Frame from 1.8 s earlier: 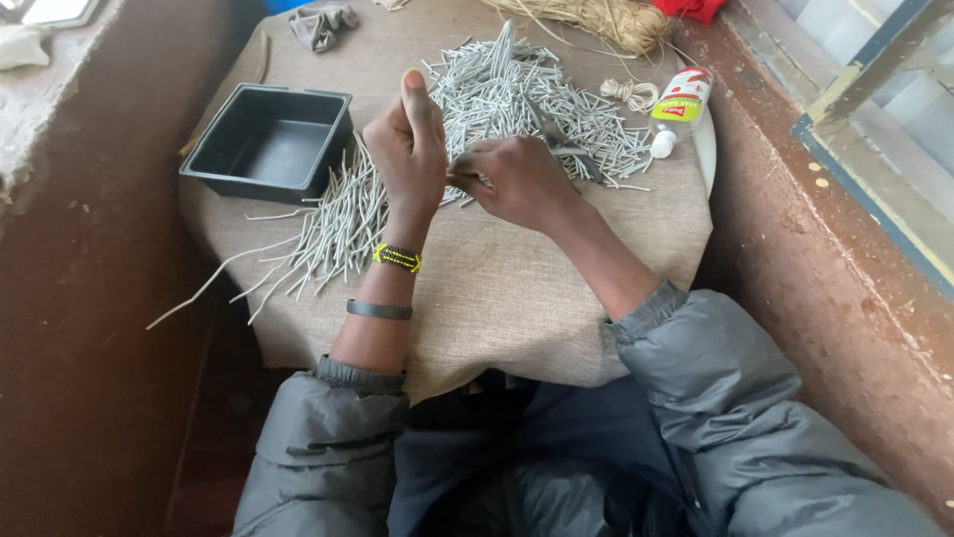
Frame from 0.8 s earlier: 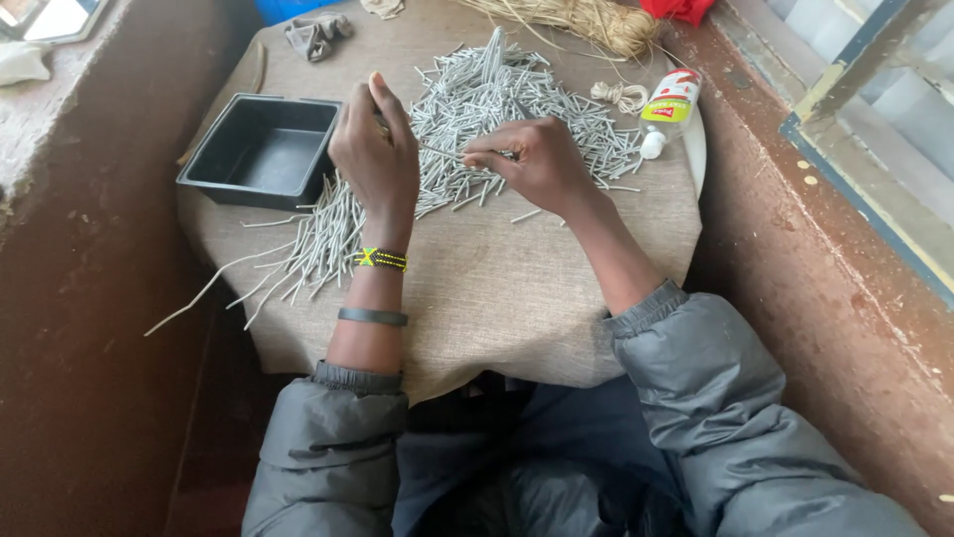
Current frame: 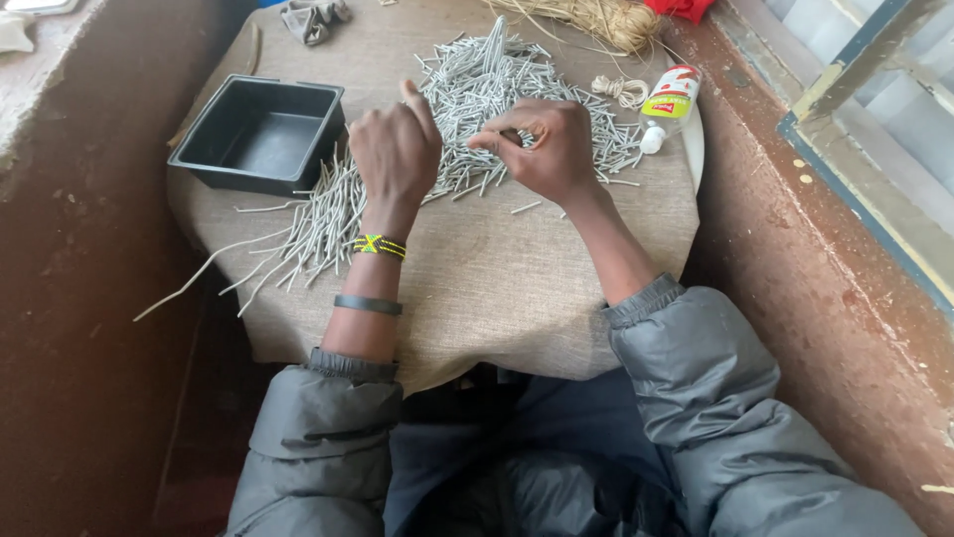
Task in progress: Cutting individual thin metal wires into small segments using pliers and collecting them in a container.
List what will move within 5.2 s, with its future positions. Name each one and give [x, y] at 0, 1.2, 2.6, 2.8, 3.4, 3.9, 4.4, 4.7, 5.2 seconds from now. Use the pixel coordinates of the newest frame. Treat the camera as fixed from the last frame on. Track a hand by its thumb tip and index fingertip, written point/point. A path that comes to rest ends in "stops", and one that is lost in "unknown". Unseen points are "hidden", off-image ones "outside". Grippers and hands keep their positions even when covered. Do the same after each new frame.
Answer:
long pale wire, partly coiled: [452, 143] [434, 144] [450, 156] [455, 149] [422, 147] [437, 145] [465, 142] [464, 138] [450, 138]
left hand: [413, 90]/[424, 148] [401, 72]/[418, 139] [390, 80]/[406, 137] [411, 82]/[417, 142] [308, 72]/[348, 115] [379, 69]/[424, 111] [441, 103]/[429, 147] [436, 96]/[430, 145] [405, 94]/[419, 147]
right hand: [468, 138]/[475, 136] [445, 147]/[437, 151] [469, 151]/[469, 148] [473, 155]/[471, 146] [460, 151]/[461, 154] [465, 144]/[449, 159] [478, 136]/[483, 161] [484, 129]/[469, 145] [473, 136]/[462, 129]

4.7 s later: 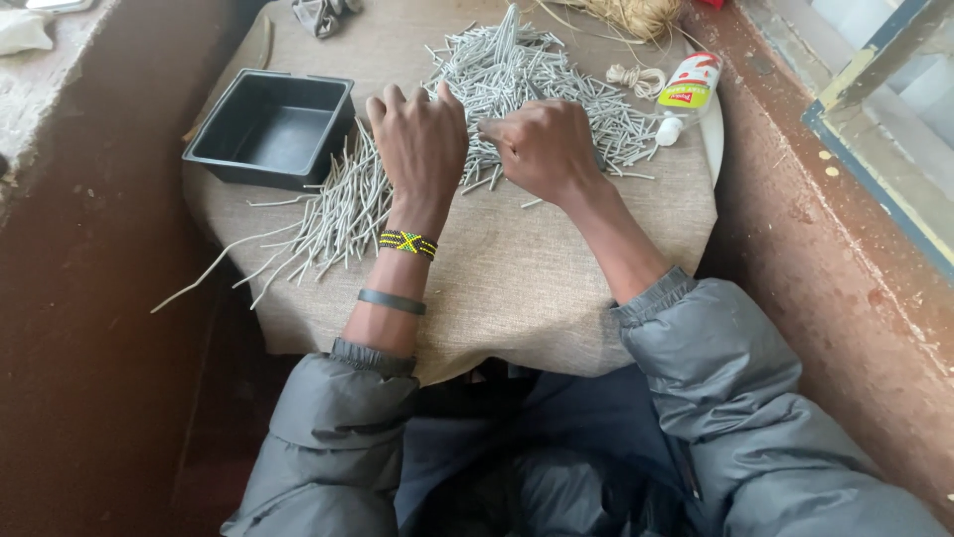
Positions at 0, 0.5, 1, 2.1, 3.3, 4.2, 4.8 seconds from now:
long pale wire, partly coiled: [474, 130] [460, 130] [479, 136] [408, 137] [479, 93] [475, 109] [465, 88]
left hand: [446, 88]/[440, 138] [415, 86]/[429, 140] [469, 87]/[453, 151] [312, 72]/[363, 115] [469, 92]/[454, 102] [450, 88]/[441, 133] [437, 78]/[443, 86]
right hand: [495, 121]/[480, 137] [484, 128]/[472, 121] [472, 136]/[489, 155] [438, 139]/[456, 126] [489, 84]/[513, 117] [474, 102]/[497, 118] [481, 86]/[472, 75]

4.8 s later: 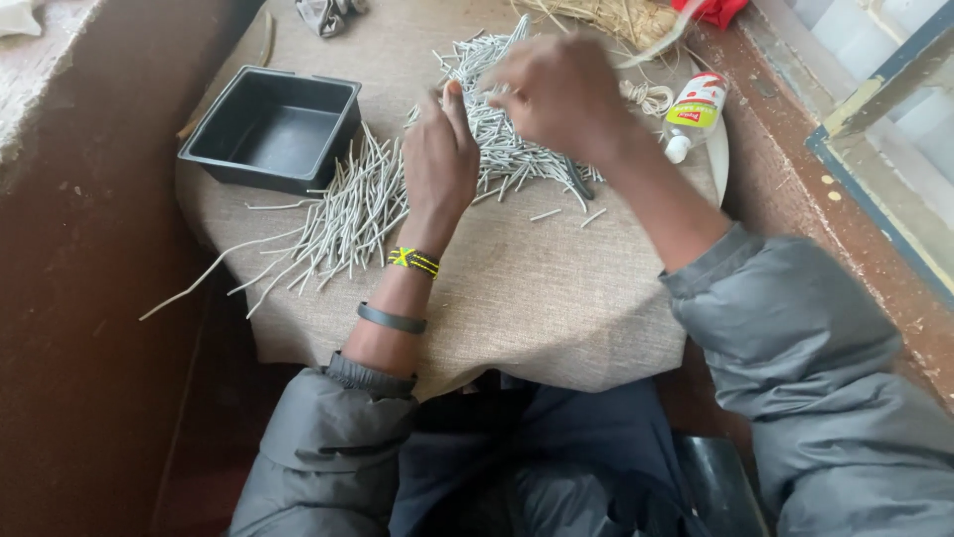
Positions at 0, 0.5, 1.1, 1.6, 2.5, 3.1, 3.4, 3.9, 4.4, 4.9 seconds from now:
long pale wire, partly coiled: [480, 98] [485, 117] [481, 115] [476, 138] [477, 140] [433, 134] [435, 129] [465, 132] [470, 121] [458, 119]
left hand: [454, 87]/[456, 95] [480, 116]/[463, 161] [474, 104]/[454, 151] [467, 101]/[475, 141] [475, 104]/[466, 161] [319, 68]/[377, 115] [313, 62]/[364, 113] [435, 93]/[422, 141] [404, 81]/[425, 147] [424, 85]/[431, 145]
right hand: [496, 97]/[487, 85] [515, 105]/[502, 117] [500, 117]/[500, 133] [487, 144]/[494, 137] [468, 145]/[484, 142] [481, 119]/[473, 112] [479, 117]/[475, 107] [483, 125]/[486, 118] [514, 100]/[509, 90] [475, 126]/[469, 106]

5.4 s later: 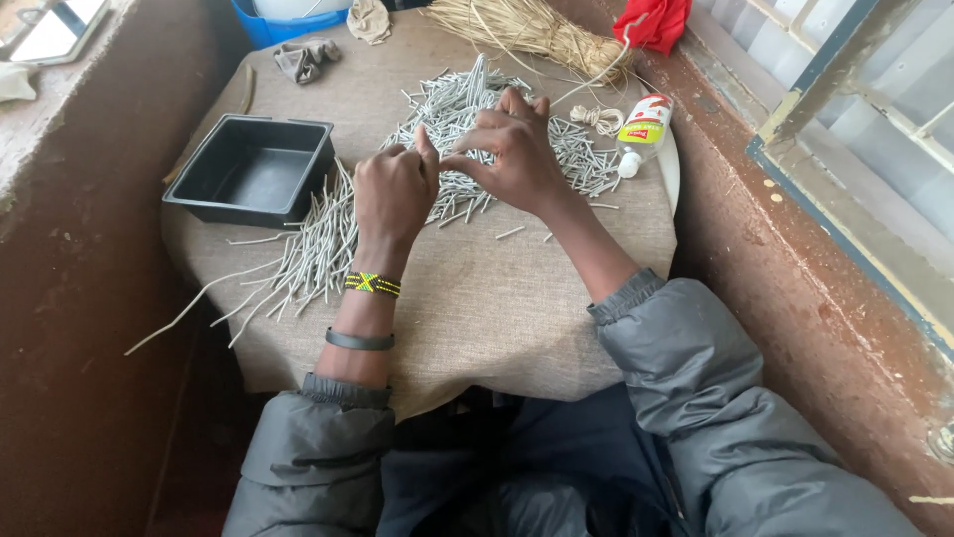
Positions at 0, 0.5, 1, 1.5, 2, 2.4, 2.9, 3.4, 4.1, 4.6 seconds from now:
long pale wire, partly coiled: [441, 164] [428, 165] [442, 160] [422, 163] [446, 166] [427, 175] [440, 168] [440, 181] [420, 177] [444, 173]
left hand: [429, 136]/[421, 193] [392, 119]/[409, 180] [441, 140]/[427, 150] [401, 119]/[403, 125] [453, 131]/[424, 167] [397, 117]/[413, 164] [418, 135]/[415, 175] [428, 142]/[416, 194] [389, 125]/[403, 185] [445, 136]/[419, 198]
right hand: [442, 172]/[456, 149] [433, 168]/[451, 146] [438, 170]/[451, 151] [421, 169]/[425, 153] [432, 170]/[444, 172] [422, 181]/[433, 160] [426, 183]/[443, 163] [432, 183]/[455, 177] [420, 174]/[436, 169] [432, 180]/[457, 176]

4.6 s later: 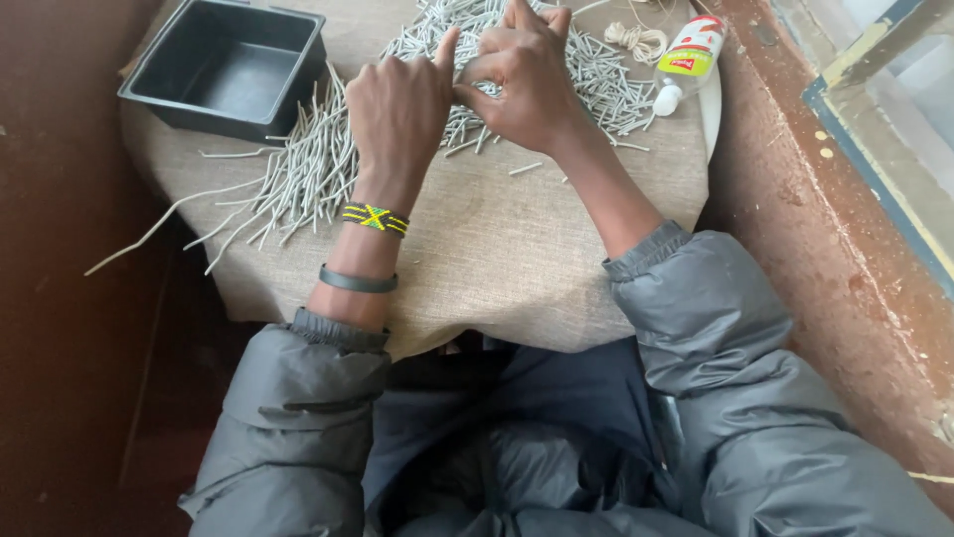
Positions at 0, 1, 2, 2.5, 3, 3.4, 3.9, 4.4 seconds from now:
long pale wire, partly coiled: [453, 87] [451, 79] [422, 87] [306, 67] [186, 108] [143, 104] [118, 93] [81, 55]
left hand: [458, 38]/[422, 114] [458, 29]/[426, 103] [370, 5]/[389, 64] [393, 7]/[394, 37] [459, 2]/[430, 24] [482, 13]/[481, 22] [465, 91]/[442, 96] [422, 81]/[426, 107]
right hand: [438, 93]/[468, 91] [441, 92]/[462, 93] [426, 93]/[440, 86] [454, 54]/outside outside [517, 33]/[509, 56] [549, 60]/[502, 83] [554, 44]/[503, 86]

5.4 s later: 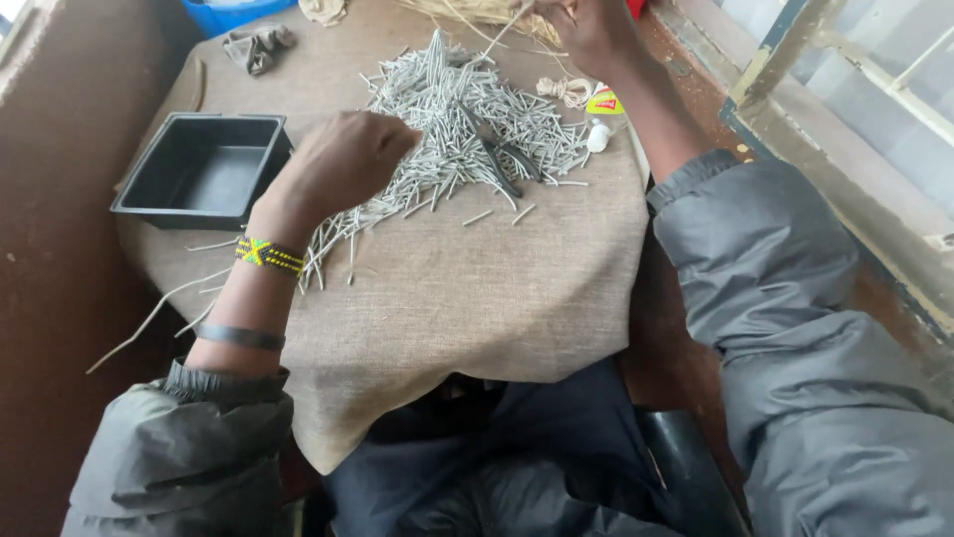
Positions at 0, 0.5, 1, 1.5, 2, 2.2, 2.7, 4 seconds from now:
long pale wire, partly coiled: [447, 90] [220, 61] [279, 45] [289, 107] [330, 180] [363, 196] [411, 132] [387, 113]
left hand: [412, 125]/[374, 170] [291, 94]/[278, 75] [300, 58]/[318, 74] [289, 122]/[332, 136] [308, 199]/[366, 209] [359, 193]/[378, 224] [398, 111]/[382, 168] [376, 113]/[377, 177]

